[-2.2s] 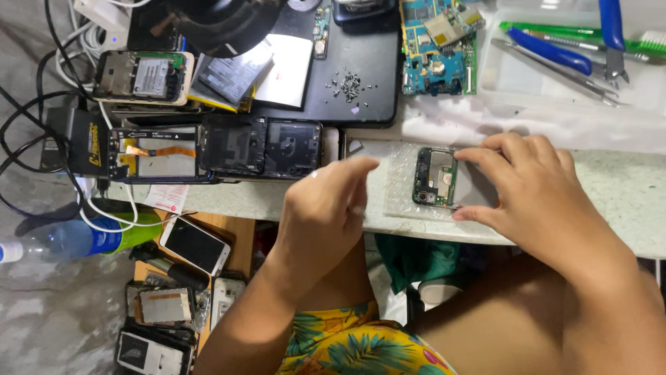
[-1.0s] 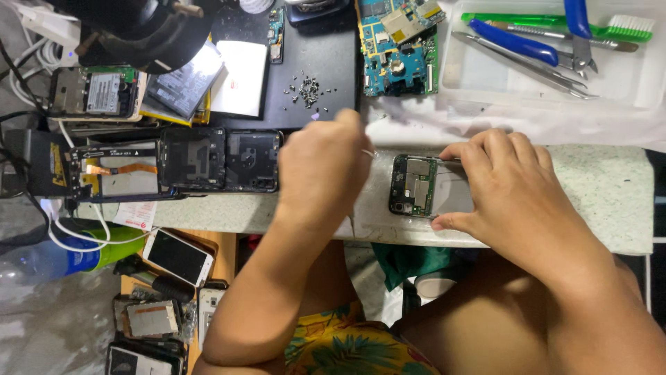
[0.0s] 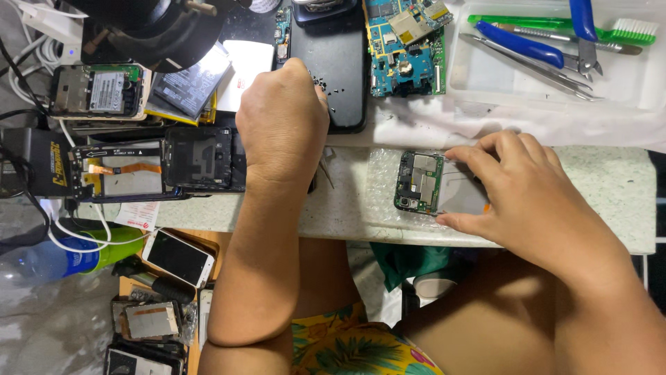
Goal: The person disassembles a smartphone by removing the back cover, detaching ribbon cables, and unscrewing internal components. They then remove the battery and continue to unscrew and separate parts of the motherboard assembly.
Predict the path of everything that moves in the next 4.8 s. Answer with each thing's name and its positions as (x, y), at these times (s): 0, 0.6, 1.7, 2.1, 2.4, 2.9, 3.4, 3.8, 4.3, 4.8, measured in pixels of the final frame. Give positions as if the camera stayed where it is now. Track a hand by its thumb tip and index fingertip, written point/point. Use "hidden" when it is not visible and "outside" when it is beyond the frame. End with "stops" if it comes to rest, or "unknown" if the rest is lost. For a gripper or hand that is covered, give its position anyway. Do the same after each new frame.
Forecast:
opened smartphone with exposed motherboard: (445, 184) (443, 182) (431, 174) (431, 174) (432, 174) (439, 175) (437, 175) (416, 189) (511, 187) (514, 185)
silver precision screwdriver with red cap: (324, 169) hidden (368, 188) (370, 187) hidden hidden hidden hidden hidden hidden
left hand: (314, 86)/(299, 96) (370, 196)/(368, 186) (355, 204)/(360, 201) (361, 200)/(364, 198) (382, 189)/(389, 182) (394, 182)/(398, 169) (395, 174)/(401, 163) (393, 189)/(395, 176) (376, 201)/(391, 182) (381, 196)/(396, 177)
right hand: (448, 219)/(454, 153) (446, 216)/(451, 150) (428, 208)/(440, 147) (427, 208)/(440, 146) (427, 207)/(440, 146) (426, 206)/(441, 144) (426, 208)/(441, 143) (419, 205)/(421, 173) (400, 187)/(399, 179) (395, 190)/(398, 176)

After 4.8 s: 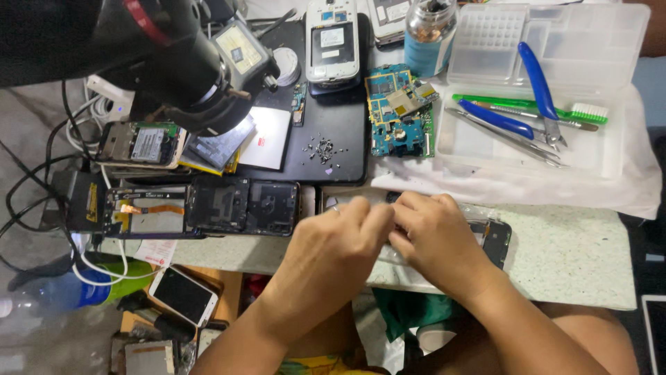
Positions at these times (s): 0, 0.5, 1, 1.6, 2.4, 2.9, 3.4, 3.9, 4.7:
opened smartphone with exposed motherboard: (481, 233) (475, 236) (471, 240) (454, 240) (442, 234) (414, 232) stops
silver precision screwdriver with red cap: hidden hidden hidden hidden hidden hidden (387, 258) (370, 257) (370, 262)
left hand: (374, 240)/(385, 225) (366, 233)/(371, 219) (364, 254)/(365, 248) (362, 265)/(362, 261) (372, 270)/(370, 272) (358, 265)/(359, 260) (378, 286)/(389, 272) (357, 268)/(361, 260) (348, 280)/(363, 264)
right hand: (388, 237)/(391, 225) (386, 235)/(386, 223) (389, 237)/(387, 232) (390, 234)/(387, 229) (316, 151)/(326, 148) (416, 264)/(418, 202) stops

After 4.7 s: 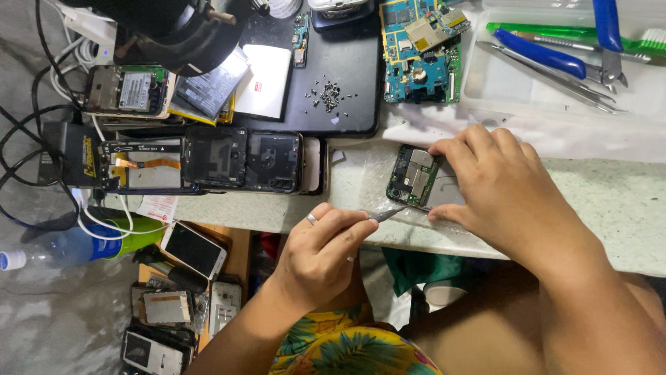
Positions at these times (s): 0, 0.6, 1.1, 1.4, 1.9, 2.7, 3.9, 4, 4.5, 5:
silver precision screwdriver with red cap: (379, 217) (384, 226) (385, 231) (378, 222) (377, 218) (365, 206) (376, 198) (381, 194) (396, 171) (375, 168)
left hand: (353, 236)/(370, 220) (368, 247)/(378, 231) (361, 257)/(375, 237) (362, 245)/(368, 223) (351, 234)/(370, 216) (340, 214)/(358, 199) (350, 206)/(368, 196) (351, 203)/(373, 191) (375, 160)/(391, 161) (351, 171)/(368, 165)
right hand: (433, 218)/(438, 148) (434, 218)/(438, 149) (433, 217)/(439, 150) (432, 215)/(438, 150) (431, 215)/(439, 148) (429, 214)/(437, 148) (429, 215)/(424, 179) (429, 216)/(423, 183) (432, 213)/(420, 184) (429, 219)/(427, 182)

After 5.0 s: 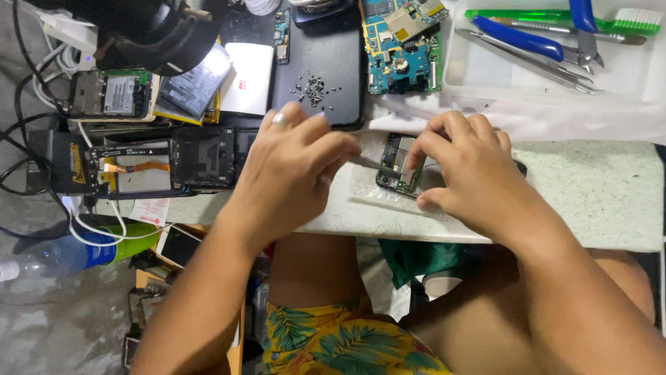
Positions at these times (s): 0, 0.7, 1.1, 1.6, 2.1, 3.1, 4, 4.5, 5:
opened smartphone with exposed motherboard: (425, 173) (423, 173) (423, 174) (420, 181) (437, 160) (424, 167) stops
silver precision screwdriver with red cap: (361, 160) (371, 174) (354, 177) (514, 67) (507, 69) (493, 73) stops
metal tweezers: (527, 59) (527, 59) (527, 59) (527, 59) (596, 74) (360, 203) (369, 199) stops
left hand: (336, 164)/(352, 157) (353, 170)/(358, 171) (343, 177)/(341, 171) (469, 92)/(488, 64) (590, 42)/(576, 49) (361, 208)/(365, 188) (358, 224)/(365, 198) (363, 220)/(367, 196) (368, 214)/(368, 198)
right hand: (419, 208)/(415, 172) (417, 207)/(408, 184) (415, 207)/(410, 174) (421, 197)/(414, 172) (433, 188)/(404, 157) (416, 198)/(418, 139) (414, 197)/(416, 145) stops

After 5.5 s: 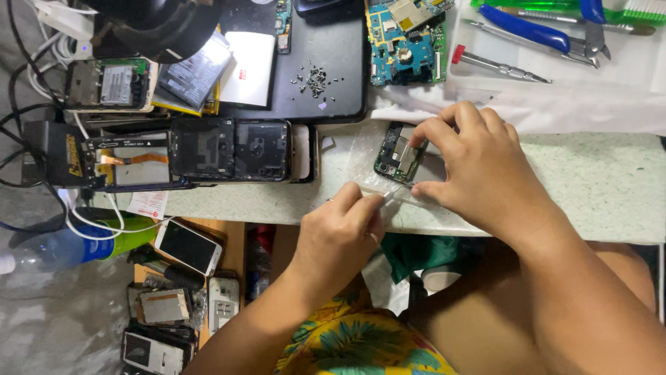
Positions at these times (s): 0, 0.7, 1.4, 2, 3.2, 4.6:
opened smartphone with exposed motherboard: (424, 164) (432, 166) (432, 166) (431, 166) (437, 161) (446, 164)
metal tweezers: (384, 199) (382, 193) (386, 194) (379, 190) (382, 195) (403, 136)
left hand: (381, 213)/(379, 202) (370, 217)/(375, 195) (376, 216)/(380, 196) (365, 211)/(376, 191) (375, 221)/(377, 195) (381, 168)/(393, 138)
right hand: (419, 194)/(419, 140) (439, 200)/(423, 139) (440, 200)/(423, 141) (439, 200)/(424, 140) (437, 198)/(455, 126) (441, 201)/(450, 126)

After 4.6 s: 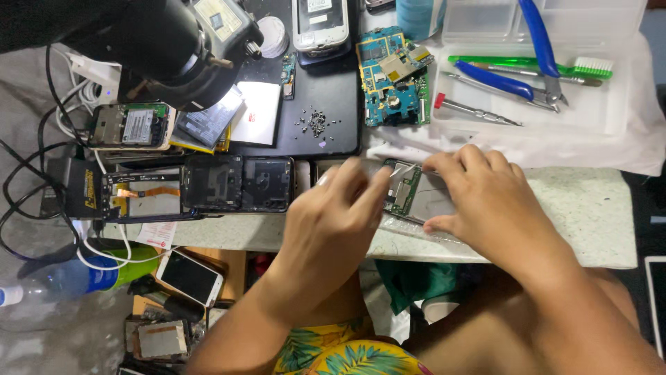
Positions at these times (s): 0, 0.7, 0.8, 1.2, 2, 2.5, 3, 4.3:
metal tweezers: (393, 175) (491, 85) (491, 85) (491, 85) (567, 77) (575, 92) hidden (522, 100)
metal-handled craft knife: (533, 74) (533, 74) (533, 74) (533, 74) (533, 74) (533, 74) hidden (383, 171)
blue-handled flush cutters: (536, 78) (536, 78) (536, 78) (536, 78) (559, 65) (557, 64) (565, 83) (553, 76)
left hand: (375, 201)/(385, 176) (454, 216)/(448, 190) (447, 220)/(443, 190) (530, 148)/(524, 138) (526, 42)/(523, 49) (512, 86)/(509, 88) (557, 51)/(557, 56) (384, 178)/(375, 158)
right hand: (429, 230)/(433, 165) (429, 225)/(427, 167) (427, 227)/(428, 168) (437, 226)/(435, 172) (436, 235)/(444, 212) (436, 235)/(442, 217) (435, 237)/(443, 220) (422, 220)/(442, 193)

